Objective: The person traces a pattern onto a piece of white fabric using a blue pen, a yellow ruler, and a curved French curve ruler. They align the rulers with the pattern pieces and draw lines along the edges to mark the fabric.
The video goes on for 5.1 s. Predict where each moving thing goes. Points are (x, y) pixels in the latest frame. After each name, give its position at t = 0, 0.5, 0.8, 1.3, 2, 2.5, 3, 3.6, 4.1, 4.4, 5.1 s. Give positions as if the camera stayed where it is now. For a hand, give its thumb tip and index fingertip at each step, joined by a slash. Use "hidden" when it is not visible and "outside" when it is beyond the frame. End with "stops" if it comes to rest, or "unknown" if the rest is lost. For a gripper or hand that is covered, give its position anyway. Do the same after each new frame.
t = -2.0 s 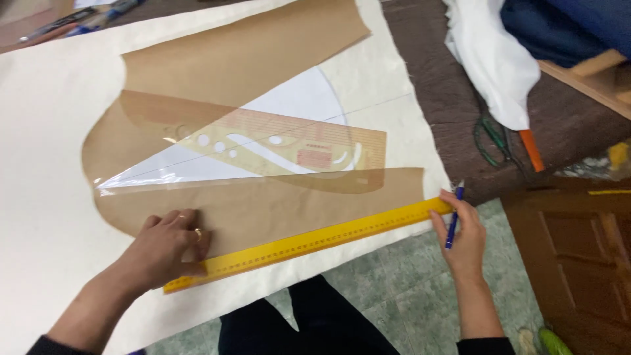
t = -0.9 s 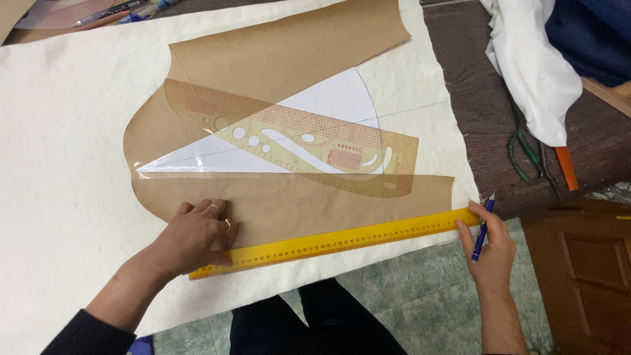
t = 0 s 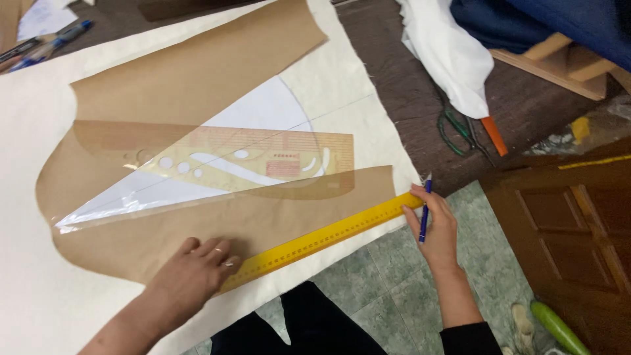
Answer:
yellow straight ruler: (301, 248) (342, 232) (358, 223) (302, 250) (291, 252) (296, 251) (294, 251) (298, 251) (298, 249) (298, 247) (296, 252)
blue pen: (426, 208) (428, 208) (430, 208) (404, 257) (199, 337) (197, 334) (208, 330) outside (253, 306) (185, 343) (305, 285)
left hand: (218, 276)/(236, 262) (322, 239)/(344, 237) (331, 238)/(342, 234) (234, 267)/(244, 267) (215, 272)/(247, 264) (213, 279)/(249, 263) (212, 279)/(248, 263) (215, 275)/(251, 262) (213, 277)/(252, 262) (215, 275)/(247, 263) (223, 276)/(233, 275)
right hand: (406, 208)/(411, 192) (410, 206)/(415, 190) (408, 205)/(416, 192) (392, 242)/(384, 226) (186, 335)/(179, 330) (185, 332)/(177, 327) (196, 327)/(191, 322) (167, 344)/(155, 344) (239, 301)/(236, 296) (194, 330)/(183, 326) (291, 278)/(287, 270)

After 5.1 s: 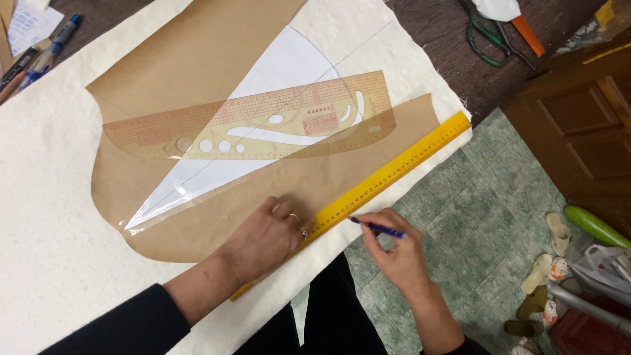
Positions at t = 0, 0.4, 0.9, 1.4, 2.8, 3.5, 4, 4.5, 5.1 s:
yellow straight ruler: (353, 202) (355, 200) (354, 200) (352, 202) (374, 185) (393, 171) (401, 164) stops
blue pen: (378, 228) (320, 280) (394, 216) (364, 247) (409, 214) (487, 150) (438, 187) (472, 160) (504, 139)
left hand: (291, 240)/(298, 238) (307, 227)/(320, 215) (313, 227)/(350, 199) (334, 223)/(331, 218) (359, 191)/(371, 182) (387, 174)/(395, 166) (390, 174)/(407, 159) stops
right hand: (361, 225)/(356, 218) (321, 267)/(315, 261) (377, 217)/(373, 210) (362, 238)/(360, 227) (396, 211)/(392, 205) (465, 151)/(462, 142) (422, 181)/(420, 174) (459, 155)/(458, 149) (482, 136)/(480, 131)

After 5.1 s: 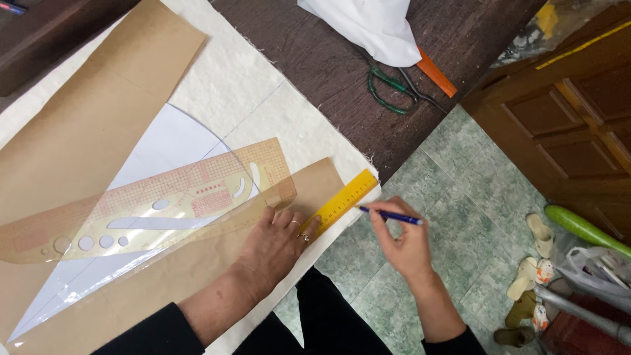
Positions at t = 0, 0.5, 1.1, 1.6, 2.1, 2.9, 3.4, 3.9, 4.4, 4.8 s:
yellow straight ruler: (308, 231) (303, 234) (301, 239) (280, 256) (274, 263) (249, 222) (276, 173) (330, 195) (339, 194) (339, 189)
blue pen: (390, 215) (399, 206) (417, 205) (420, 190) (420, 189) (403, 199) (344, 245) (373, 247) (380, 245) (381, 241)
left hand: (296, 243)/(315, 223) (291, 245)/(315, 223) (280, 252)/(316, 221) (263, 274)/(265, 246) (272, 274)/(261, 250) (233, 232)/(232, 239) (279, 181)/(265, 172) (325, 189)/(310, 148) (334, 193)/(324, 157) (335, 193)/(327, 156)
right hand: (370, 211)/(365, 207) (381, 203)/(374, 199) (401, 199)/(394, 191) (410, 188)/(397, 174) (411, 187)/(397, 174) (388, 201)/(377, 190) (331, 256)/(323, 233) (360, 255)/(356, 233) (365, 252)/(362, 230) (364, 247)/(364, 226)

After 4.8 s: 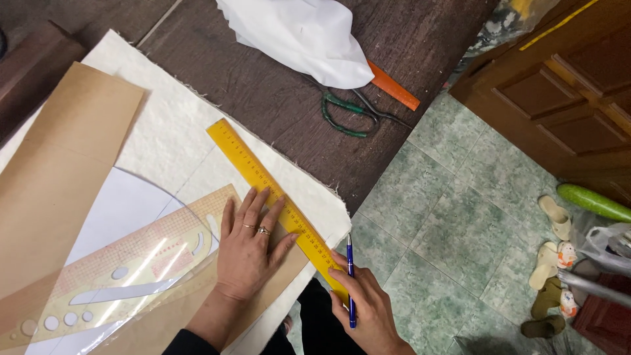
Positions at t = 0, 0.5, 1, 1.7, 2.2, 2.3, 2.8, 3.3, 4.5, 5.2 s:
blue pen: (351, 282) (352, 281) (353, 280) (364, 245) (319, 217) (318, 216) (318, 221) (315, 213) (337, 236) (347, 251)
right hand: (336, 289)/(330, 270) (335, 287)/(331, 269) (337, 286)/(332, 268) (353, 244)/(346, 216) (308, 213)/(299, 202) (304, 213)/(297, 202) (305, 215)/(296, 205) (301, 208)/(291, 199) (320, 225)/(313, 225) (331, 242)/(325, 240)

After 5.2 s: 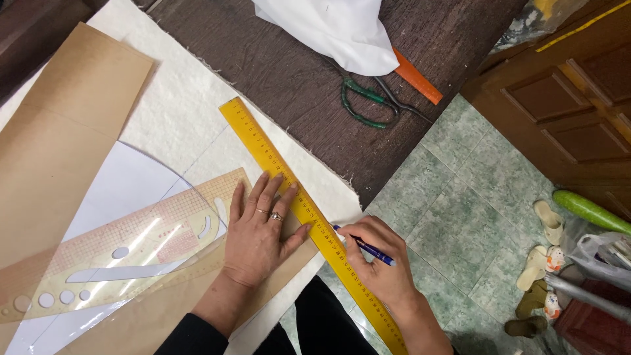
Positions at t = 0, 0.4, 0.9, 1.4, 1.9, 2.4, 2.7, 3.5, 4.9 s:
yellow straight ruler: (314, 223) (314, 222) (306, 216) (304, 213) (308, 208) (307, 86) (272, 43) (227, 13) (191, 90)
blue pen: (364, 247) (372, 255) (365, 280) (348, 265) (360, 261) (376, 130) (349, 77) (313, 44) (248, 110)
transparent French curve ruler: (102, 262) (102, 262) (102, 262) (102, 262) (103, 261) (120, 260) (114, 254) stops
left hand: (310, 225)/(295, 186) (310, 225)/(294, 186) (310, 226)/(294, 186) (264, 244)/(245, 206) (161, 300)/(143, 273) (182, 276)/(158, 245) (147, 117)/(111, 86) (137, 88)/(120, 88) (131, 67)/(97, 39)
right hand: (348, 236)/(341, 234) (354, 245)/(347, 243) (356, 275)/(342, 253) (329, 275)/(329, 247) (348, 274)/(342, 247) (355, 156)/(348, 115) (335, 107)/(323, 61) (301, 77)/(283, 30) (235, 125)/(223, 100)

